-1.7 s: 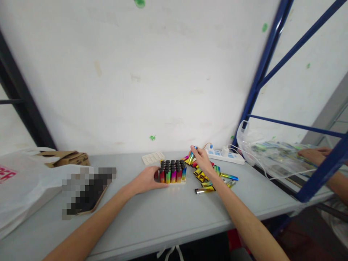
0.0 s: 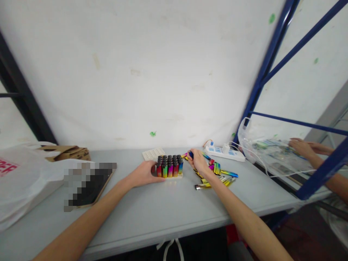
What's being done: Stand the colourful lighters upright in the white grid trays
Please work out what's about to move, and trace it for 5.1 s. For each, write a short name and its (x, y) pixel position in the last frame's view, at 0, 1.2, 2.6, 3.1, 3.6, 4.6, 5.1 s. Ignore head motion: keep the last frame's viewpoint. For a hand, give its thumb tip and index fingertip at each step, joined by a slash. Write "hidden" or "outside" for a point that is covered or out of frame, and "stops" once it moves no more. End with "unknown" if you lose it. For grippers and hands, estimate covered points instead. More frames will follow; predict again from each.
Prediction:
white grid tray full of lighters: (170, 170) (170, 171) hidden (154, 150) stops
white grid tray: (153, 154) (153, 154) (167, 160) (168, 163) (170, 162) (174, 175) (176, 175)
blue and gold lighter: (191, 155) (183, 166) hidden (162, 147) stops
magenta and gold lighter: hidden hidden hidden hidden (178, 168) (177, 152) (178, 158)
right hand: (189, 148)/(192, 160) (183, 167)/(182, 164) (163, 174)/(165, 162) (171, 177)/(166, 165) (179, 169)/(178, 166) (174, 150)/(172, 156) (174, 157)/(177, 164)

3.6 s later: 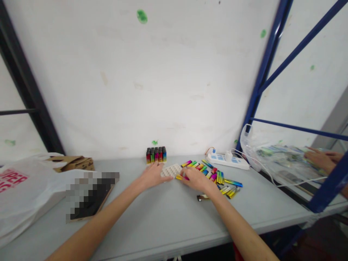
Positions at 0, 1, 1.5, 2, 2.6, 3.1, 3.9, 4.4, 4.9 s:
white grid tray: (172, 171) (176, 185) stops
magenta and gold lighter: (181, 177) (174, 161) (176, 168) (171, 168) (165, 176) (165, 173) stops
magenta and gold lighter: hidden hidden hidden hidden hidden hidden (184, 159) (184, 164) (182, 168)
left hand: (173, 178)/(165, 167) (169, 196)/(166, 182) (173, 195)/(169, 182) (172, 196)/(167, 183) stops
right hand: (181, 178)/(180, 175) (175, 159)/(173, 165) (176, 165)/(179, 173) (172, 165)/(172, 170) (170, 173)/(173, 175) (177, 169)/(175, 168) (182, 160)/(181, 159) (181, 157)/(180, 168) (181, 158)/(184, 171)

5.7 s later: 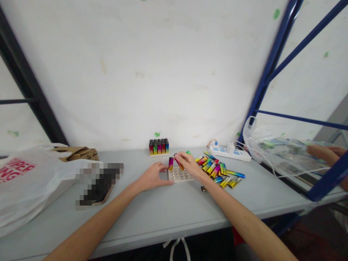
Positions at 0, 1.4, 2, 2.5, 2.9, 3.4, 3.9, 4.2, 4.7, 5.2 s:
magenta and gold lighter: (179, 162) (170, 166) stops
red and gold lighter: hidden hidden (193, 152) (191, 157) (191, 159) (186, 161) (185, 162) (185, 161) (176, 168) (173, 169)

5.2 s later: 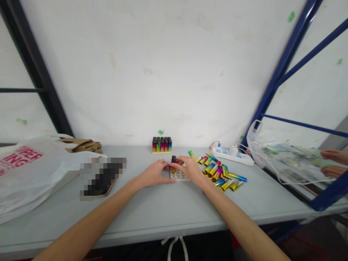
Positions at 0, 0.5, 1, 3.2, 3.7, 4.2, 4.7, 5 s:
blue and gold lighter: hidden hidden hidden (205, 151) (192, 148) (186, 149) (188, 158) (186, 161)
right hand: (171, 165)/(176, 166) (171, 167)/(175, 164) (192, 149)/(191, 147) (206, 146)/(208, 148) (195, 147)/(193, 148) (187, 150)/(186, 144) (188, 149)/(189, 163) (185, 155)/(188, 165)

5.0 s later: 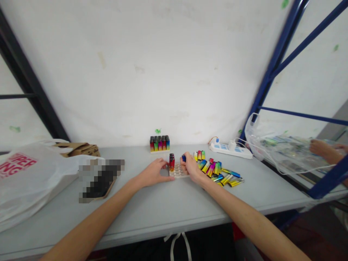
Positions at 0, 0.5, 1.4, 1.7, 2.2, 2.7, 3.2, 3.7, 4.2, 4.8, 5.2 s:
blue and gold lighter: (184, 159) (184, 159) (177, 165) (174, 167) (172, 167) (172, 167) (172, 167) (172, 167) (172, 167) (172, 167) hidden
green and gold lighter: hidden hidden hidden hidden hidden (206, 151) (192, 146) (190, 155) (186, 155) (173, 170) (169, 172)
right hand: (183, 153)/(186, 163) (183, 151)/(186, 163) (174, 159)/(175, 160) (172, 163)/(174, 164) (187, 150)/(189, 156) (206, 154)/(205, 148) (189, 146)/(187, 146) (185, 154)/(190, 162) (182, 153)/(184, 158) (175, 167)/(180, 171) (178, 163)/(182, 167)

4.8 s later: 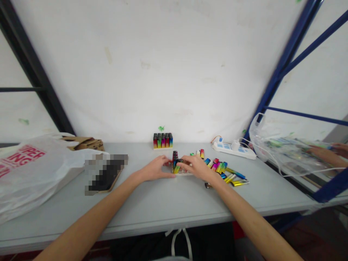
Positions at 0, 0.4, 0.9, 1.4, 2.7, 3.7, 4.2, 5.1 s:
pink and gold lighter: hidden hidden (199, 155) (198, 153) (191, 153) (182, 158) (179, 161) (179, 161)
red and gold lighter: hidden hidden hidden hidden (205, 154) (205, 154) (205, 154) (202, 143)
right hand: (178, 164)/(182, 169) (181, 160)/(185, 165) (197, 152)/(199, 152) (197, 155)/(199, 154) (190, 148)/(192, 158) (181, 153)/(181, 154) (178, 159)/(181, 157) (196, 142)/(197, 145)

